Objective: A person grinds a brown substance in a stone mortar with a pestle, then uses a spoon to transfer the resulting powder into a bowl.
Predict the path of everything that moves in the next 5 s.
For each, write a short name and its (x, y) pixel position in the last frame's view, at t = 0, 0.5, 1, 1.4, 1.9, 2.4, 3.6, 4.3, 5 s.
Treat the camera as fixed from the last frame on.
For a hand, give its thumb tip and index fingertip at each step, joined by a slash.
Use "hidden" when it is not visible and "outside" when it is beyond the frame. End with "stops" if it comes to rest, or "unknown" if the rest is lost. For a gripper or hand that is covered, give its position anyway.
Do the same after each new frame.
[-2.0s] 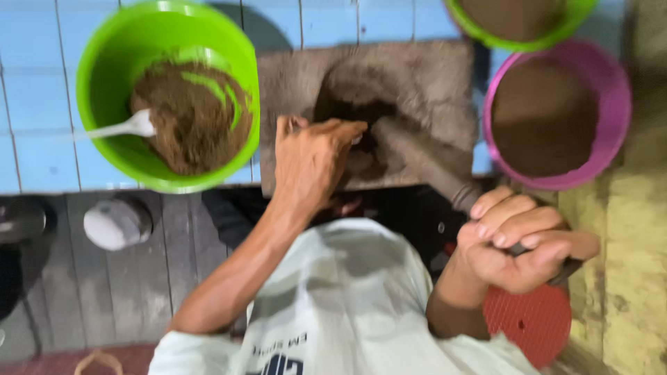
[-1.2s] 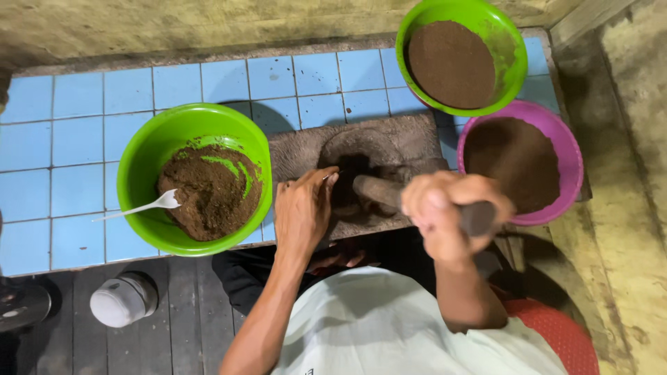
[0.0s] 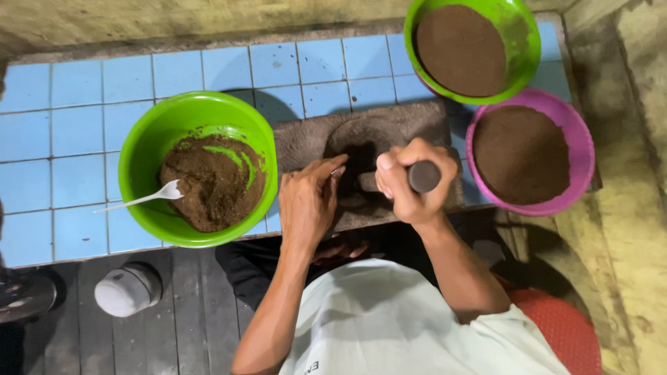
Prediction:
long dark pestle: (391, 179) (415, 197) (470, 229) (466, 226) (465, 228) (462, 229) (395, 167) (373, 153) (358, 163)
metal spoon: (340, 169) (341, 163) (372, 200) (355, 161) (362, 178) (344, 187) (315, 164) stops
left hand: (337, 172)/(348, 157) (339, 166)/(346, 154) (365, 200)/(379, 189) (348, 156)/(356, 155) (355, 171)/(363, 173) (341, 185)/(347, 178) (307, 173)/(318, 158) (305, 167)/(313, 156) (306, 168)/(314, 156)
right hand: (383, 156)/(400, 176) (442, 186)/(448, 194) (582, 285)/(550, 281) (574, 279)/(543, 276) (573, 279)/(544, 276) (565, 272)/(541, 275) (424, 140)/(424, 176) (359, 120)/(384, 162) (350, 137)/(371, 149)

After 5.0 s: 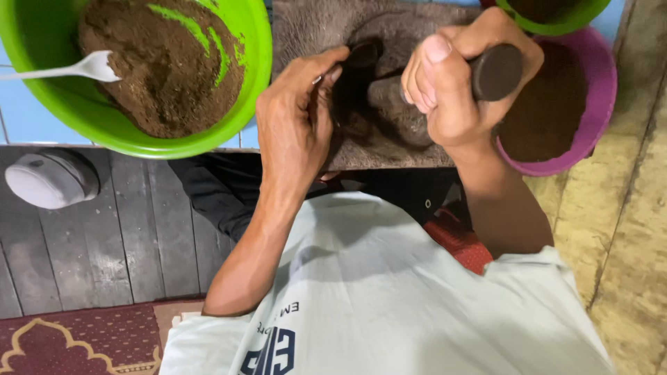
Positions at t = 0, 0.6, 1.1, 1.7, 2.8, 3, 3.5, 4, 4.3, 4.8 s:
long dark pestle: (429, 85) (467, 110) (483, 103) (464, 83) (459, 82) (511, 133) (533, 190) (533, 194) (531, 194) (537, 180)
metal spoon: (342, 65) (345, 63) (346, 65) (344, 64) (348, 65) (373, 66) (394, 115) (386, 105) (391, 106) (371, 79)
left hand: (330, 72)/(347, 55) (329, 72)/(348, 56) (336, 70)/(350, 54) (331, 71)/(349, 57) (334, 76)/(354, 56) (363, 79)/(385, 58) (392, 140)/(399, 114) (359, 107)/(397, 91) (377, 105)/(394, 98) (344, 90)/(384, 72)
right hand: (435, 37)/(456, 66) (520, 85)/(525, 105) (532, 95)/(633, 46) (481, 24)/(502, 47) (494, 21)/(483, 87) (529, 145)/(574, 184) outside/(590, 248) (647, 256)/(609, 254) (654, 255)/(606, 256) outside/(608, 235)

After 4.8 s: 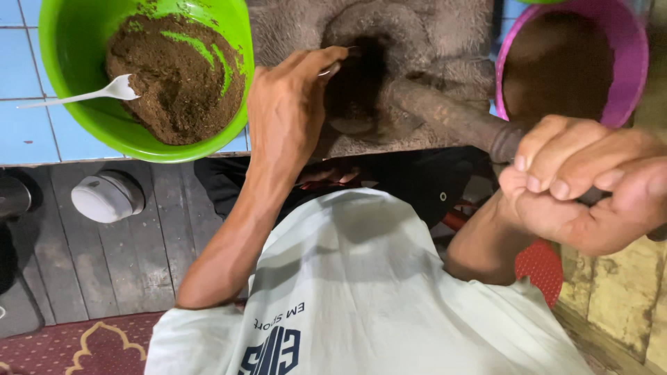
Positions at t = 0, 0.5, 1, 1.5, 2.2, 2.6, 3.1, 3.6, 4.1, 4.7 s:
long dark pestle: (500, 141) (430, 91) (391, 72) (402, 62) (402, 68) (382, 88) (385, 73) (409, 80) (454, 90) (518, 147)
metal spoon: (336, 65) (315, 51) (309, 53) (317, 51) (312, 55) (312, 56) (314, 49) (313, 53) (323, 39) (387, 46)
left hand: (313, 78)/(345, 55) (302, 66)/(318, 46) (300, 68)/(315, 49) (302, 65)/(317, 51) (304, 64)/(318, 50) (302, 65)/(317, 50) (299, 64)/(316, 44) (301, 60)/(317, 45) (312, 53)/(328, 38) (382, 51)/(392, 46)
right hand: (653, 177)/(582, 190) (501, 93)/(471, 104) (400, 19)/(420, 46) (406, 17)/(430, 57) (411, 15)/(425, 61) (383, 43)/(408, 68) (384, 56)/(401, 78) (463, 71)/(444, 98) (476, 62)/(492, 111) (635, 210)/(554, 208)

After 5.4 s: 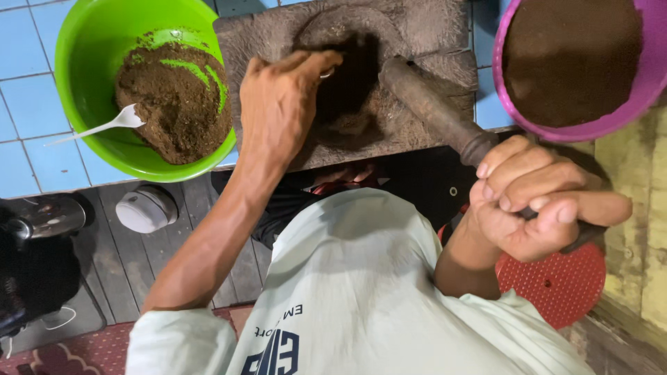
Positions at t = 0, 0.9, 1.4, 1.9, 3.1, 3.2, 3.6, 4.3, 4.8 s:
long dark pestle: (476, 146) (351, 116) (350, 108) (319, 82) (335, 83) (343, 89) (328, 77) (324, 97) (327, 99)
metal spoon: (329, 72) (264, 67) (248, 67) (247, 65) (247, 69) (249, 73) (253, 67) (251, 63) (245, 63)
left hand: (321, 67)/(339, 64) (255, 82)/(264, 64) (238, 84)/(248, 68) (232, 84)/(243, 68) (236, 86)/(247, 70) (236, 85)/(245, 70) (236, 85)/(246, 69) (235, 83)/(246, 68) (229, 84)/(242, 67)
right hand: (567, 205)/(535, 212) (411, 110)/(402, 110) (380, 79)/(385, 91) (307, 30)/(341, 71) (338, 31)/(360, 59) (362, 28)/(378, 54) (334, 40)/(359, 73) (323, 59)/(345, 83) (323, 51)/(354, 112)

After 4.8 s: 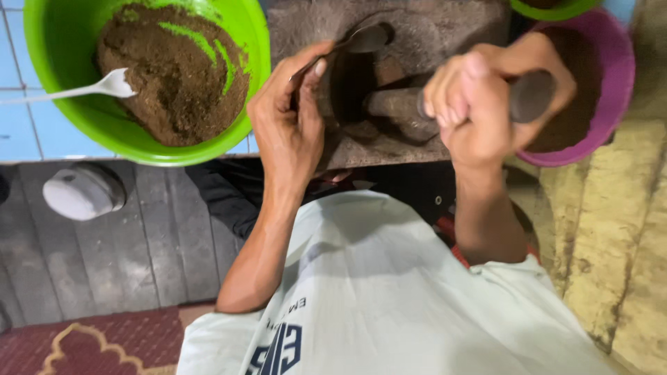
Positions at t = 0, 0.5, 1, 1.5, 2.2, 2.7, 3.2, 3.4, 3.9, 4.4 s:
long dark pestle: (440, 102) (477, 109) (520, 171) (524, 181) (554, 175) (539, 180) (558, 180) (559, 181) (549, 180) (544, 178)
metal spoon: (338, 48) (343, 44) (391, 76) (400, 117) (402, 109) (415, 88) (415, 77) (412, 80) (418, 86) (371, 89)
left hand: (316, 67)/(330, 52) (322, 67)/(337, 54) (374, 79)/(394, 64) (381, 106)/(413, 103) (387, 116)/(405, 104) (411, 84)/(420, 76) (410, 72)/(410, 67) (404, 77)/(406, 77) (411, 85)/(411, 77) (371, 97)/(378, 95)
right hand: (466, 55)/(456, 119) (524, 87)/(534, 103) (621, 212)/(565, 226) (627, 232)/(595, 237) outside/(629, 252) (656, 243)/(611, 244) outside/(626, 253) outside/(629, 256) outside/(616, 247) (658, 244)/(615, 243)

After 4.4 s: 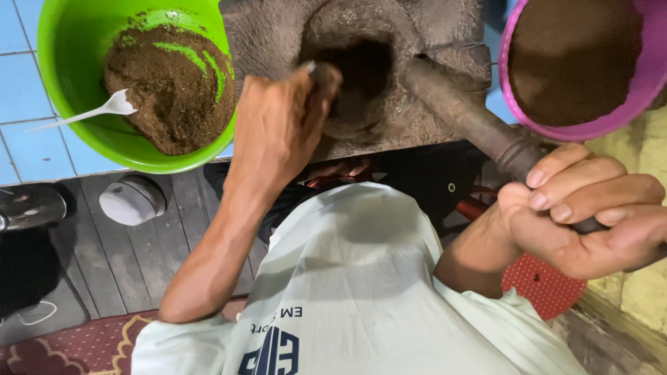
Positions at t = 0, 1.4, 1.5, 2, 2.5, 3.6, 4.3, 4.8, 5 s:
long dark pestle: (513, 152) (509, 154) (510, 153) (504, 156) (497, 149) (359, 95) (350, 75) (351, 68) (351, 46)
metal spoon: (323, 77) (340, 71) (340, 81) (345, 81) (313, 73) (286, 52) (290, 45) (280, 48) (278, 42)
left hand: (325, 85)/(333, 81) (344, 75)/(347, 64) (352, 80)/(356, 68) (339, 72)/(350, 66) (326, 73)/(331, 58) (276, 55)/(284, 35) (276, 55)/(284, 38) (270, 56)/(279, 39) (266, 53)/(279, 37)
right hand: (647, 220)/(599, 222) (639, 227)/(564, 220) (637, 225)/(562, 218) (631, 215)/(595, 211) (620, 203)/(582, 203) (370, 27)/(392, 90) (333, 23)/(370, 71) outside/(384, 38) outside/(374, 14)

